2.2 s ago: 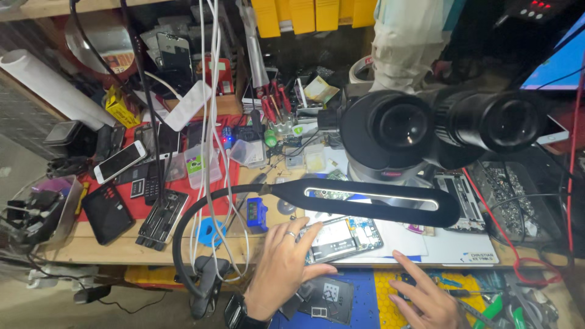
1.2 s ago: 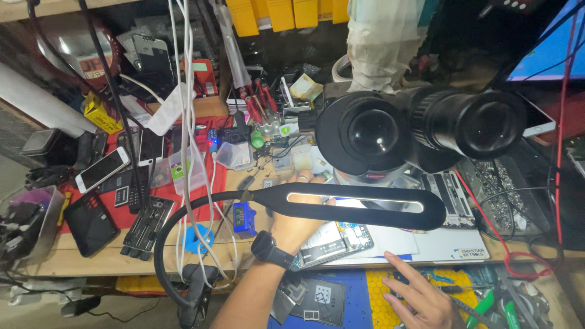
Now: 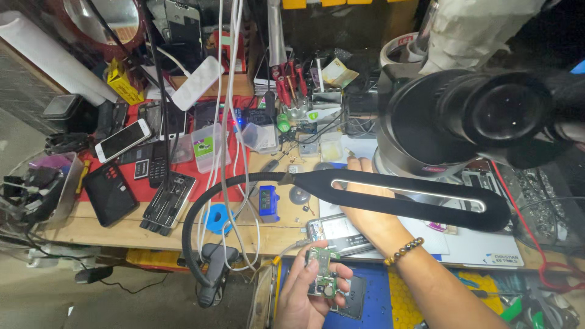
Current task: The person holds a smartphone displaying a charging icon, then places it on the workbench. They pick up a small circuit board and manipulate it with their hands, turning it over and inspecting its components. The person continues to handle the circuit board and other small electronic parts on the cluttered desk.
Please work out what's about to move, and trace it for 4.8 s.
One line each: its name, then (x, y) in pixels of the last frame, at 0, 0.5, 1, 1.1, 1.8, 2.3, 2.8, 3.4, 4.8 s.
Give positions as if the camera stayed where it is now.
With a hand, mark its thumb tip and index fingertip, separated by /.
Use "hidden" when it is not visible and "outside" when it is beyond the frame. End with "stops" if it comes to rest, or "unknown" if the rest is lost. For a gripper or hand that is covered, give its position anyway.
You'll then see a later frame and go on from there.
green circuit board: (323, 271) (317, 267) (315, 276) (314, 277) (304, 278) (312, 284) (308, 285) (307, 289) outside
small dark circuit board with copper foil: hidden hidden hidden hidden (315, 253) (320, 276) (317, 280) (318, 295) (357, 303)
left hand: (311, 260)/(323, 242) (292, 253)/(319, 239) (294, 255)/(319, 242) (292, 255)/(319, 245) (285, 254)/(318, 241) (299, 255)/(330, 244) (293, 256)/(329, 244) (290, 263)/(326, 253) (344, 311)/(367, 307)
right hand: (335, 186)/(350, 160) (331, 272)/(339, 231) (319, 200)/(329, 179) (317, 186)/(325, 170) (313, 279)/(328, 228) (321, 310)/(329, 252) (328, 312)/(340, 245) outside/(332, 269) outside/(353, 309)

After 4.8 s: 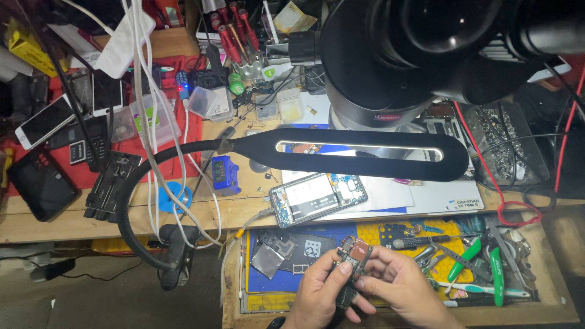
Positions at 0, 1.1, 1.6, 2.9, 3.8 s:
green circuit board: (347, 291) (421, 198) (413, 197) (393, 200) (393, 200)
small dark circuit board with copper foil: (354, 256) (333, 245) (335, 247) (323, 272) (315, 274)
left hand: (346, 264)/(361, 258) (338, 259)/(343, 257) (339, 261)/(343, 259) (326, 273)/(329, 272) (325, 274)/(326, 257)
right hand: (360, 281)/(350, 261) (432, 206)/(441, 186) (416, 217)/(427, 196) (339, 265)/(332, 262) (340, 267)/(333, 261)

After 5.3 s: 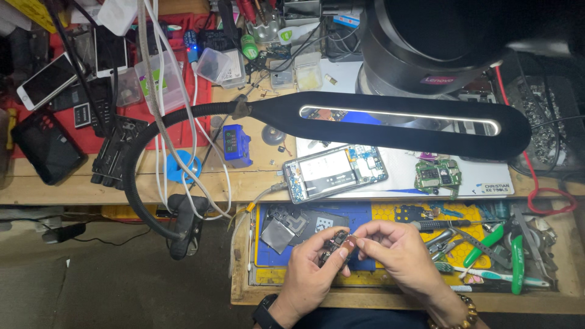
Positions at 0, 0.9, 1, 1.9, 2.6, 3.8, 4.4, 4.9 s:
small dark circuit board with copper foil: (337, 248) (337, 247) (337, 247) (340, 250) (342, 252) (339, 254) (302, 237) (310, 236)
left hand: (347, 250)/(350, 233) (347, 250)/(351, 232) (348, 250)/(352, 232) (350, 255)/(355, 238) (351, 257)/(354, 236) (346, 256)/(349, 232) (302, 239)/(298, 227) (315, 242)/(311, 218)
right hand: (359, 242)/(353, 240) (359, 242)/(354, 240) (360, 243)/(355, 241) (359, 242)/(355, 242) (361, 245)/(358, 246) (357, 245)/(355, 244) (346, 247)/(347, 239) (354, 242)/(354, 228)

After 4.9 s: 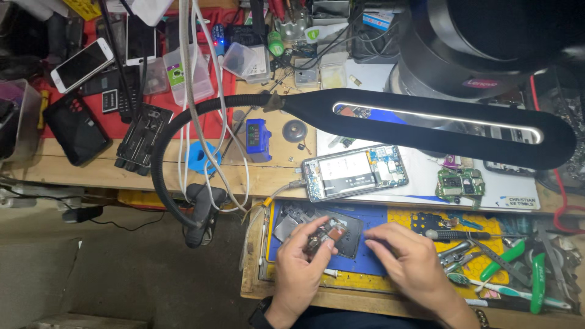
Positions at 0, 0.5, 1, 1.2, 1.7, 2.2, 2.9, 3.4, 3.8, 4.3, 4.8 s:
small dark circuit board with copper foil: (325, 236) (349, 246) (361, 247) (356, 246) (358, 246) (360, 246) (359, 246) (350, 244) (353, 248) (354, 237) (354, 234)
left hand: (330, 242)/(327, 218) (351, 251)/(348, 240) (355, 249)/(352, 231) (355, 251)/(352, 224) (362, 251)/(357, 230) (364, 250)/(360, 232) (357, 242)/(355, 236) (354, 241)/(351, 236) (352, 244)/(351, 239) (349, 246)/(343, 230) (369, 261)/(354, 232)
right hand: (368, 245)/(368, 232) (383, 247)/(376, 240) (386, 245)/(382, 238) (385, 242)/(382, 234) (373, 244)/(369, 235) (370, 242)/(369, 227) (366, 245)/(364, 230) (362, 253)/(357, 234) (359, 265)/(355, 242) (366, 257)/(366, 234) (392, 232)/(368, 235)

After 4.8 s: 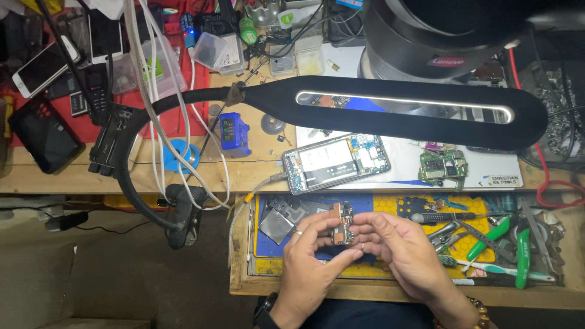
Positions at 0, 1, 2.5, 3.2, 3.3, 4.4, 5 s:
small dark circuit board with copper foil: (342, 224) (337, 232) (334, 234) (341, 236) (342, 237) (333, 236) (335, 239)
left hand: (356, 250)/(341, 222) (332, 232)/(339, 227) (330, 236)/(336, 236) (343, 248)/(344, 241) (343, 250)/(342, 243) (334, 243)/(335, 243) (334, 245)/(338, 245)
right hand: (379, 219)/(356, 223) (364, 235)/(358, 228) (358, 231)/(354, 226) (356, 235)/(361, 227) (354, 236)/(360, 229) (344, 248)/(355, 229) (351, 245)/(356, 237)

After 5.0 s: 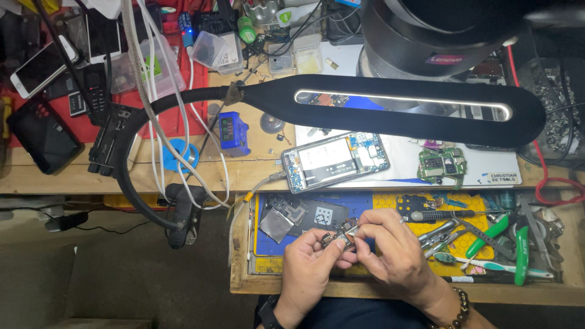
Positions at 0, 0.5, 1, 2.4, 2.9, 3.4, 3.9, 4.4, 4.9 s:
left hand: (340, 240)/(343, 240) (342, 242)/(342, 242) (335, 239)/(340, 239) (333, 237)/(337, 237) (332, 237)/(337, 236) (333, 237)/(337, 237) (333, 239)/(335, 239) (330, 239)/(334, 241) (328, 237)/(332, 234)
right hand: (357, 240)/(362, 232) (354, 241)/(357, 227) (361, 241)/(363, 235) (367, 255)/(358, 234) (365, 253)/(357, 234) (364, 254)/(357, 235) (368, 260)/(356, 237) (390, 225)/(382, 219) (393, 257)/(389, 248)

